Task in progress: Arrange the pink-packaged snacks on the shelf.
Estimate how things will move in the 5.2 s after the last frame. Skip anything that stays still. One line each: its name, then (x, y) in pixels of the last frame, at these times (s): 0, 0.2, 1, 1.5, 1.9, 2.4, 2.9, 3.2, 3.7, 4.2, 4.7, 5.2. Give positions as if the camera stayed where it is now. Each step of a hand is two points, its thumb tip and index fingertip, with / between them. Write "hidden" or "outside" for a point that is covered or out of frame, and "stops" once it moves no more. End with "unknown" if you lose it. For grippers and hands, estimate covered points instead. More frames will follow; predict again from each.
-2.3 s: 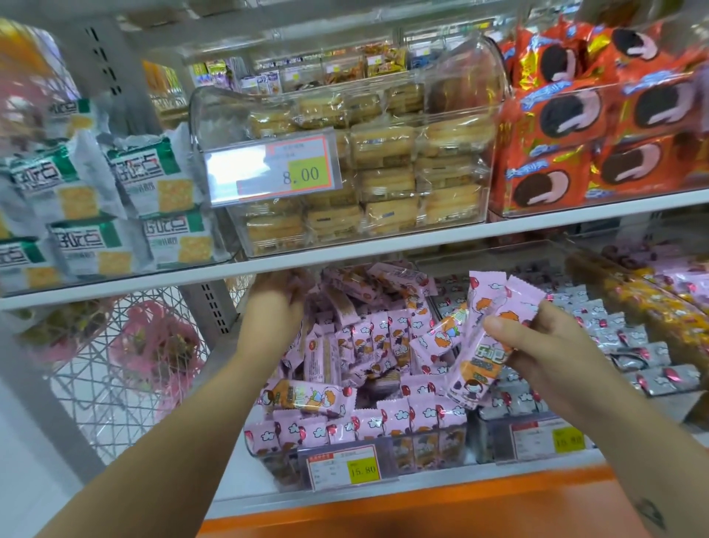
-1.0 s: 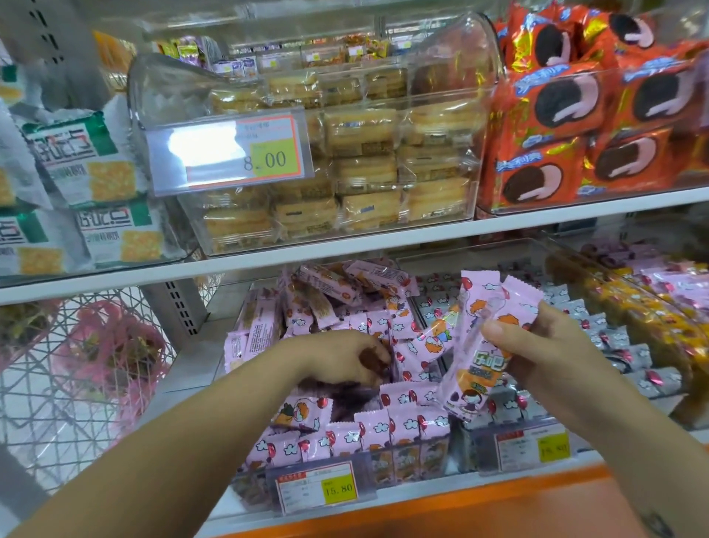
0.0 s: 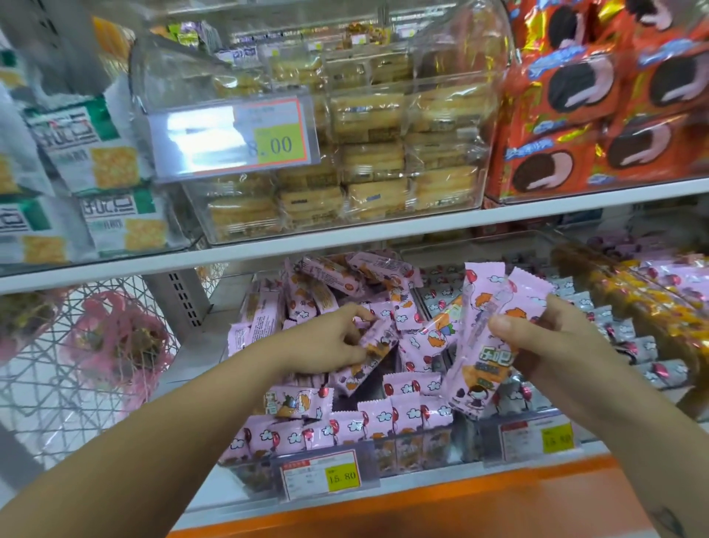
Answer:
bunch of pink snack packets: (495, 338) (497, 337) (506, 333) (492, 341) (486, 330) (482, 331) (473, 330) (472, 310) (468, 314) (464, 320) (465, 319) (475, 310)
pink snack packet: (366, 357) (360, 340) hidden hidden hidden hidden hidden hidden hidden hidden hidden hidden
pink snack packet: (435, 333) (435, 333) (435, 333) (435, 333) (348, 288) (359, 368) hidden hidden hidden hidden hidden hidden
left hand: (369, 348)/(377, 317) (363, 328)/(367, 309) (400, 364)/(399, 354) (406, 326)/(412, 312) (344, 297)/(328, 282) (367, 373)/(368, 331) (376, 377)/(381, 350) (353, 369)/(361, 343) (389, 373)/(375, 374) (348, 338)/(356, 340) (367, 327)/(377, 324) (368, 343)/(367, 332)
right hand: (520, 350)/(480, 304) (514, 345)/(472, 296) (499, 329)/(497, 298) (485, 335)/(469, 296) (501, 330)/(460, 292) (504, 339)/(467, 299) (493, 343)/(452, 304) (492, 328)/(461, 282) (486, 325)/(457, 285) (490, 334)/(458, 290) (490, 336)/(458, 291) (487, 323)/(458, 283)

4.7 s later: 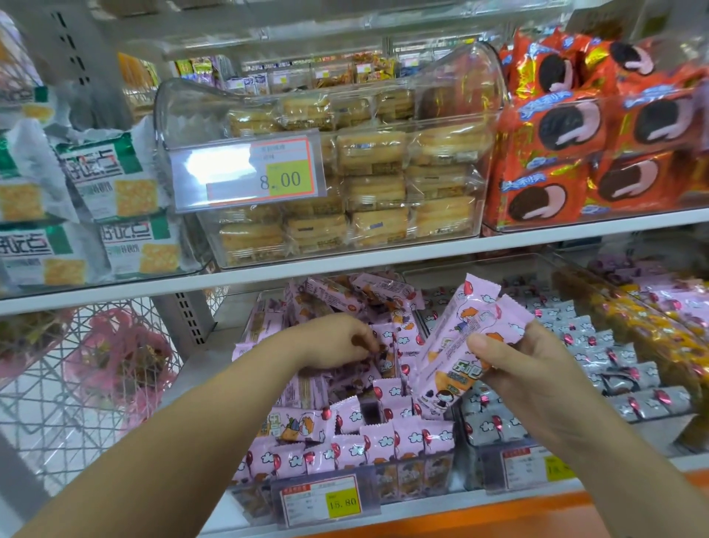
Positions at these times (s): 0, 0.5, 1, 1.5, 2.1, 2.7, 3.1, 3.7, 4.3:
bunch of pink snack packets: (465, 344) (475, 335) (456, 356) (444, 375) (437, 410) (485, 360) (494, 344) stops
pink snack packet: hidden hidden (350, 354) (368, 332) (396, 327) hidden hidden hidden hidden
pink snack packet: hidden hidden hidden hidden hidden (349, 403) (356, 402) (371, 354) (390, 371)
left hand: (370, 348)/(379, 345) (371, 365)/(370, 353) (336, 327)/(335, 328) (337, 310)/(339, 316) (381, 302)/(382, 311) (363, 350)/(368, 349) (362, 398)/(364, 365) (375, 346)/(376, 335) (399, 360)/(383, 370)
right hand: (489, 363)/(458, 316) (486, 349)/(458, 307) (470, 373)/(441, 321) (451, 409)/(427, 360) (440, 439)/(400, 345) (482, 395)/(468, 324) (480, 368)/(481, 297) (483, 369)/(483, 300) (479, 369)/(476, 302)

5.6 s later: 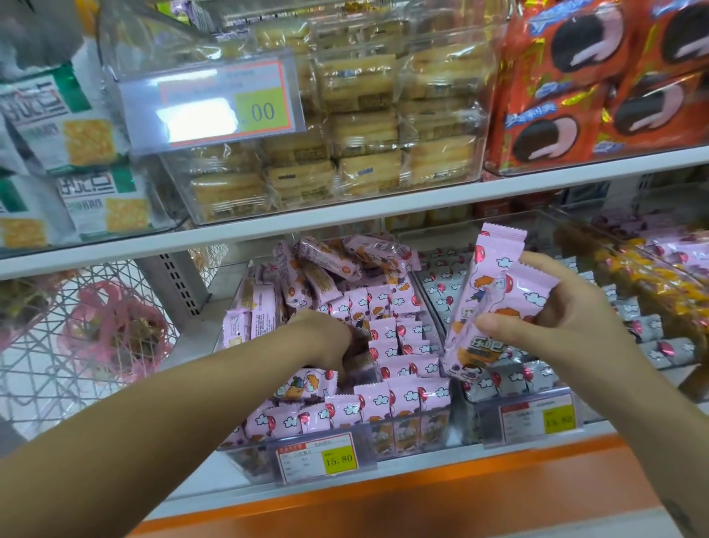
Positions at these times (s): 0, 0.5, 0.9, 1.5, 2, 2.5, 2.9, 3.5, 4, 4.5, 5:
bunch of pink snack packets: (495, 302) (495, 302) (491, 304) (495, 303) (496, 301) (494, 303) (502, 300) (494, 304) (497, 301) (495, 303) (466, 324)
pink snack packet: hidden hidden hidden (357, 341) (356, 298) (338, 308) (346, 303) (331, 291) hidden hidden hidden
left hand: (350, 371)/(329, 356) (346, 384)/(341, 368) (357, 377)/(329, 369) (357, 354)/(352, 345) (340, 298)/(357, 282) (341, 265)/(337, 276) (343, 294)/(340, 291) (346, 306)/(335, 286) (377, 315)/(386, 322) (399, 336)/(369, 296) (382, 317)/(385, 279)
right hand: (491, 331)/(480, 255) (488, 331)/(481, 256) (478, 326)/(477, 256) (488, 332)/(480, 255) (496, 334)/(482, 251) (492, 333)/(477, 253) (493, 330)/(484, 252) (491, 331)/(479, 252) (491, 331)/(482, 252) (482, 326)/(477, 251) (462, 358)/(438, 272)

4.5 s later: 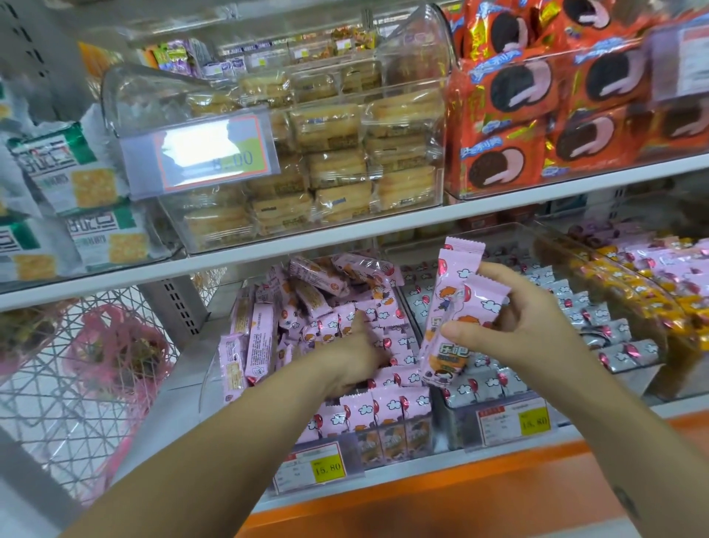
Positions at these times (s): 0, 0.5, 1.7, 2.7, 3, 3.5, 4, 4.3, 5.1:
bunch of pink snack packets: (460, 314) (429, 334) (349, 376) hidden hidden hidden hidden hidden hidden
pink snack packet: (301, 397) (301, 397) (301, 397) (301, 397) (301, 397) (320, 391) (347, 312) (362, 331) hidden
left hand: (386, 347)/(358, 310) (363, 330)/(367, 294) (335, 371)/(346, 350) (353, 364)/(357, 337) (315, 360)/(327, 347) (293, 403)/(300, 376) (336, 319)/(328, 290) (342, 343)/(343, 306) (327, 343)/(343, 299)
right hand: (444, 336)/(447, 266) (423, 364)/(406, 288) (335, 390)/(334, 328) (347, 363)/(344, 357) (323, 367)/(313, 337) (330, 371)/(324, 338) (336, 373)/(328, 326) (354, 368)/(346, 331) (350, 343)/(351, 349)

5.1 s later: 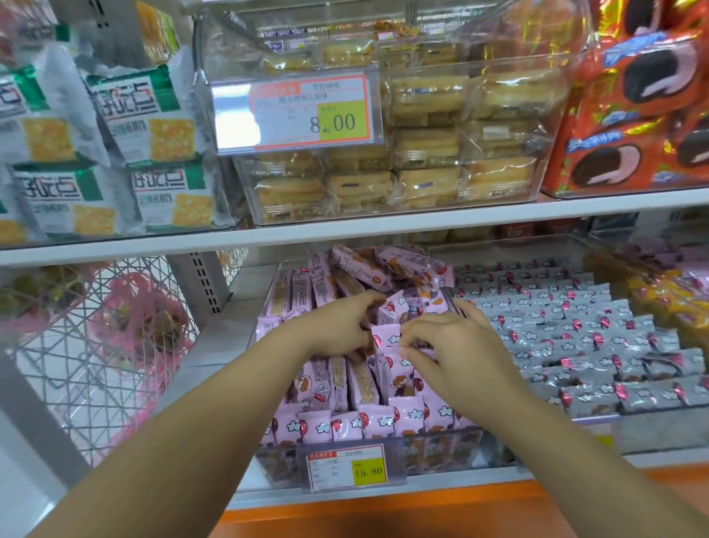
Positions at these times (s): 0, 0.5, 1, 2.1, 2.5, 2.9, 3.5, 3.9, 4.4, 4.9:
pink snack packet: hidden hidden hidden hidden (303, 359) (297, 352) (442, 348) (435, 343) (426, 338) (426, 338)
pair of pink snack packets: hidden hidden hidden hidden hidden hidden (327, 372) (327, 372) (326, 370) (332, 354)
left hand: (366, 339)/(384, 294) (386, 332)/(383, 307) (401, 360)/(387, 343) (374, 350)/(375, 343) (276, 345)/(290, 321) (259, 373)/(273, 349) (261, 358)/(272, 338) (258, 356)/(267, 336) (259, 357)/(270, 335) (264, 354)/(276, 332)
right hand: (399, 341)/(399, 348) (413, 305)/(377, 283) (397, 315)/(376, 319) (379, 379)/(380, 353) (371, 357)/(367, 332) (291, 370)/(313, 328) (430, 349)/(429, 340) (315, 356)/(338, 328) (315, 370)/(357, 345) (312, 360)/(352, 308)

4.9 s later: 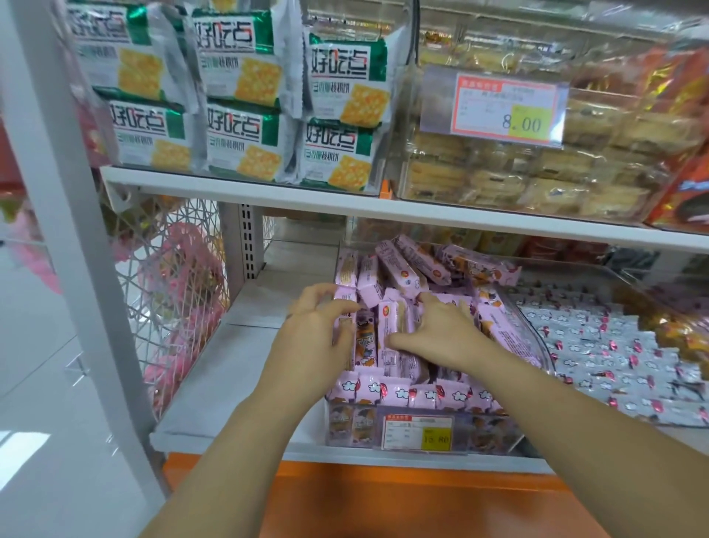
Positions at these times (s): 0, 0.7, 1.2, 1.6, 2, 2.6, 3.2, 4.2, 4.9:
pair of pink snack packets: (395, 332) (412, 305) (497, 311) (489, 302) (505, 306) stops
pink snack packet: hidden hidden (408, 305) (408, 305) (397, 298) (370, 275) (367, 272) hidden hidden
pink snack packet: hidden (398, 341) (398, 341) (398, 341) (398, 341) (398, 341) (396, 335) (363, 254) (368, 253)
left hand: (349, 318)/(359, 301) (352, 314)/(360, 297) (363, 323)/(372, 304) (359, 318)/(368, 302) (346, 317)/(353, 300) (342, 308)/(348, 292) (344, 311)/(349, 295) (342, 308)/(347, 290) (343, 316)/(351, 303)
right hand: (383, 333)/(415, 294) (411, 299)/(409, 273) (487, 301)/(508, 282) (474, 287)/(494, 266) (404, 309)/(404, 278) (376, 263)/(369, 266) (384, 324)/(384, 293) (370, 276)/(382, 257) (354, 344)/(358, 322)

